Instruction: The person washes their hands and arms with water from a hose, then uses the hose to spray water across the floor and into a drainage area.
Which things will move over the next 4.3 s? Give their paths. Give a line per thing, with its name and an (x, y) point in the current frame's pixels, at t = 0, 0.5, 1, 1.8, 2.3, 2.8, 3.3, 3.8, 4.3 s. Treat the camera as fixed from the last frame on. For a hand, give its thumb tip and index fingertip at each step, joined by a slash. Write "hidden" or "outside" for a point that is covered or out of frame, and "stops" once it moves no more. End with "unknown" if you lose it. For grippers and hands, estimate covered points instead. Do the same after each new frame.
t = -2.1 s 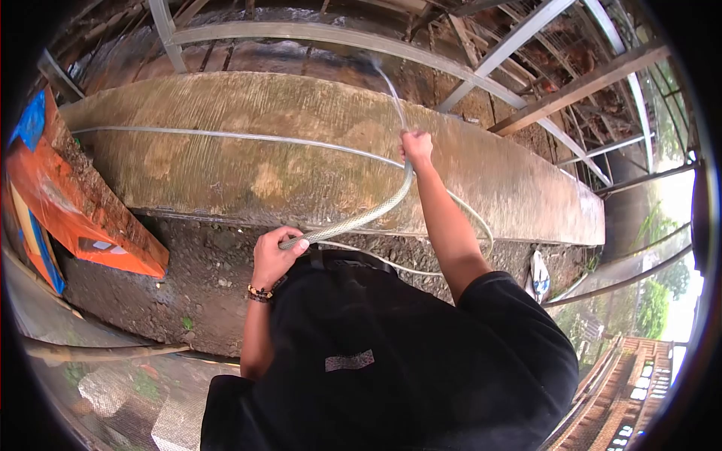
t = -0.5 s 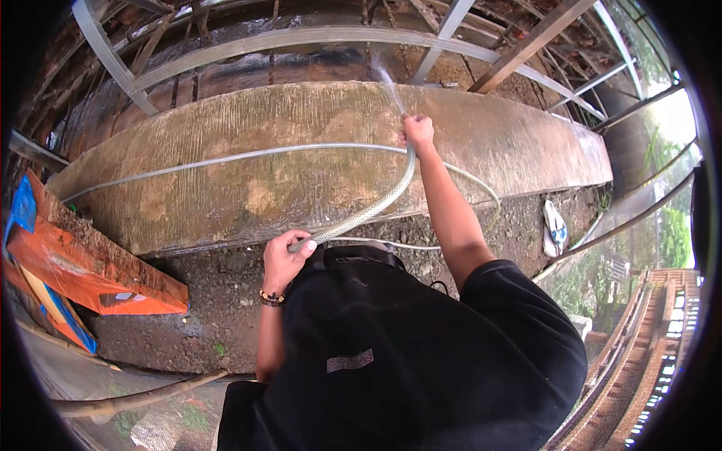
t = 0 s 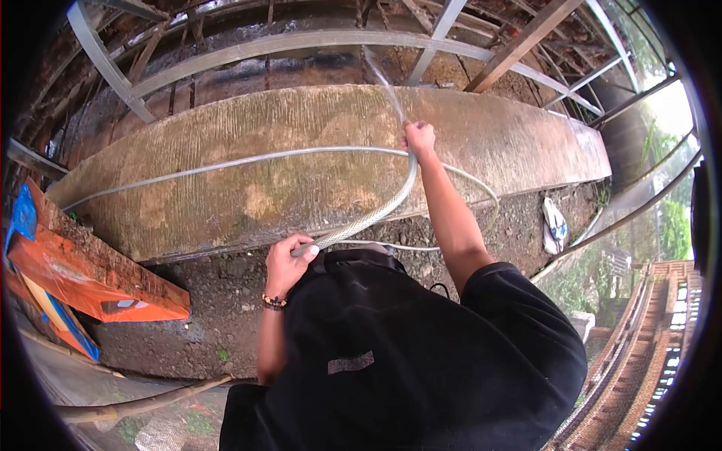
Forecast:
translucent braided water hose: (380, 212) (379, 214) (367, 214) (367, 207) (367, 207) (365, 207) (363, 205) (360, 181) (345, 146)
left hand: (318, 249)/(307, 242) (312, 250)/(304, 243) (299, 253)/(291, 248) (293, 246)/(287, 243) (295, 244)/(287, 242) (291, 246)/(285, 244) (287, 244)/(282, 242) (296, 227)/(293, 227) (288, 195)/(290, 200)
right hand: (406, 122)/(408, 131) (401, 124)/(402, 133) (389, 124)/(391, 133) (396, 127)/(398, 135) (396, 118)/(397, 126) (393, 118)/(394, 126) (394, 129)/(396, 136) (394, 91)/(395, 99) (369, 59)/(378, 62)

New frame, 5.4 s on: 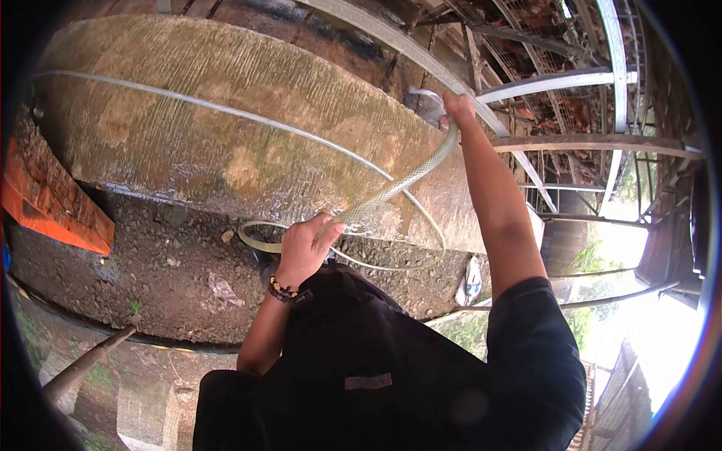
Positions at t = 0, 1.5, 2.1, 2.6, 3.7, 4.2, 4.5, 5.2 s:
translucent braided water hose: (399, 186) (403, 243) (461, 280) (502, 283) (518, 254) (532, 257) (519, 253) (508, 237)
left hand: (343, 227)/(331, 223) (340, 281)/(325, 272) (426, 303)/(411, 294) (464, 302)/(456, 297) (515, 164)/(517, 166) (502, 135)/(494, 138) (440, 165)/(429, 162) (366, 264)/(352, 246)
right hand: (444, 100)/(449, 105) (446, 160)/(439, 160) (502, 227)/(500, 220) (544, 236)/(542, 232) (546, 195)/(542, 188) (553, 208)/(551, 200) (555, 204)/(553, 197) (543, 180)/(540, 176)

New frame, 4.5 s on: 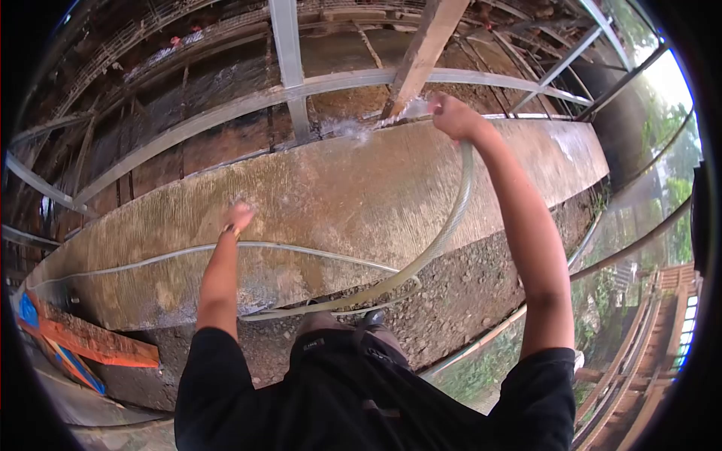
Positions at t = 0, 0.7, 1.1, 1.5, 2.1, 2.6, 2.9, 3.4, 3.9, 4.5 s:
translucent braided water hose: (400, 277) (372, 253) (370, 266) (371, 276) (364, 284) (351, 275) (342, 268) (332, 265) (330, 265) (336, 271)
left hand: (256, 212)/(247, 217) (262, 339)/(246, 326) (276, 321)/(272, 310) (264, 325)/(258, 324) (260, 326)/(253, 329) (254, 335)/(249, 339) (255, 332)/(248, 331) stops
right hand: (439, 117)/(432, 109) (394, 100)/(389, 97) (377, 98)/(375, 100) (381, 119)/(383, 118) (372, 126)/(374, 124) (359, 137)/(364, 129) (353, 126)/(357, 119) (338, 118)/(345, 114) (349, 121)/(353, 110) (355, 125)/(362, 118)

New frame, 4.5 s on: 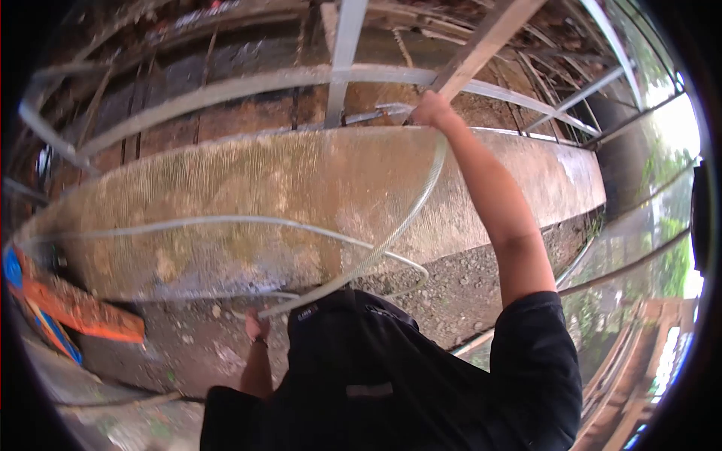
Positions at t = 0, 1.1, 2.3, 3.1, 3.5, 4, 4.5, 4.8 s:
translucent braided water hose: (377, 253) (434, 323) (431, 315) (416, 291) (433, 319) (451, 343) (447, 348) (448, 353)
left hand: (267, 308)/(257, 311) (314, 373)/(310, 379) (313, 372)/(310, 379) (295, 344)/(288, 351) (304, 350)/(297, 357) (324, 378)/(319, 384) (325, 393)/(321, 399) (324, 395)/(322, 401)
right hand: (419, 116)/(424, 111) (474, 163)/(467, 158) (458, 170)/(451, 160) (454, 156)/(449, 149) (476, 191)/(471, 184) (481, 215)/(474, 206) (464, 214)/(456, 206) (457, 229)/(449, 221)

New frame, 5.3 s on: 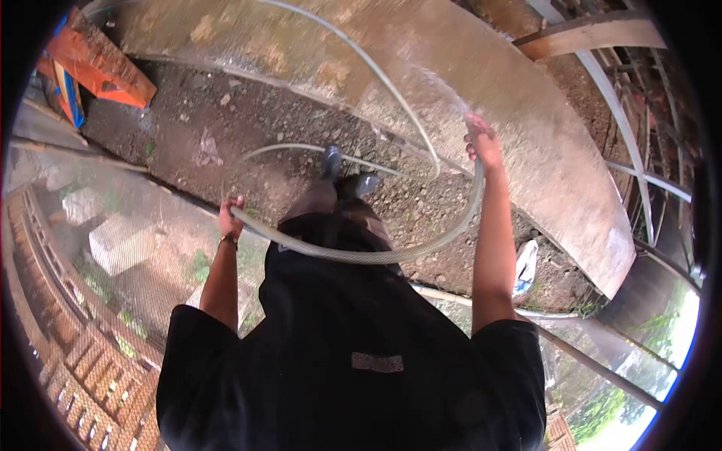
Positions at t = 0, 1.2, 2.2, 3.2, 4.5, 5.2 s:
translucent braided water hose: (378, 257) (417, 200) (413, 125) (474, 82) (480, 79) (487, 160)
left hand: (241, 198)/(237, 204) (256, 160)/(248, 169) (255, 149)/(248, 147) (291, 130)/(280, 136) (302, 138)/(292, 142) (305, 182)/(292, 195)
right hand: (469, 126)/(465, 117) (559, 91)/(559, 85) (547, 8)/(553, 18) (548, 15)/(549, 18) (546, 10)/(552, 13) (585, 60)/(591, 65)

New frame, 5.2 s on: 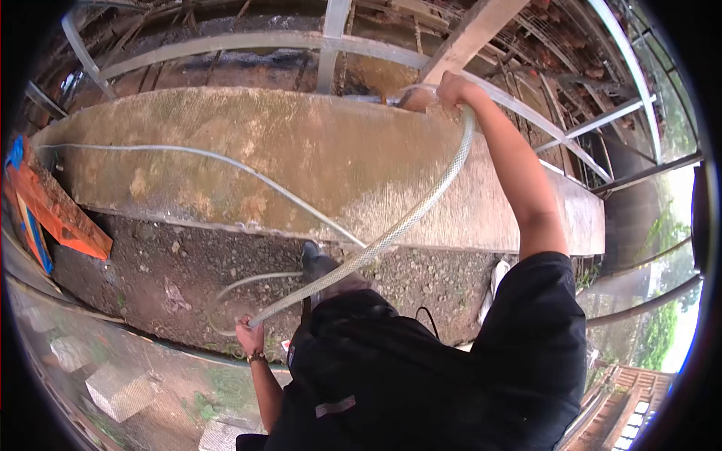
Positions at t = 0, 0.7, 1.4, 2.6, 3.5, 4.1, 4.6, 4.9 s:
translucent braided water hose: (389, 238) (438, 275) (506, 212) (515, 212) (550, 196) (541, 205) (540, 214) (536, 216)
left hand: (259, 311)/(252, 324) (305, 340)/(295, 346) (425, 301)/(417, 314) (453, 310)/(449, 323) (520, 276)/(515, 285) (490, 288)/(487, 299) (483, 286)/(480, 292) (472, 281)/(469, 285)
right hand: (440, 97)/(449, 96) (510, 136)/(512, 149) (507, 115)/(508, 121) (530, 131)/(528, 133) (543, 127)/(543, 132) (545, 136)/(545, 141) (551, 151)/(547, 148) (555, 157)/(551, 155)

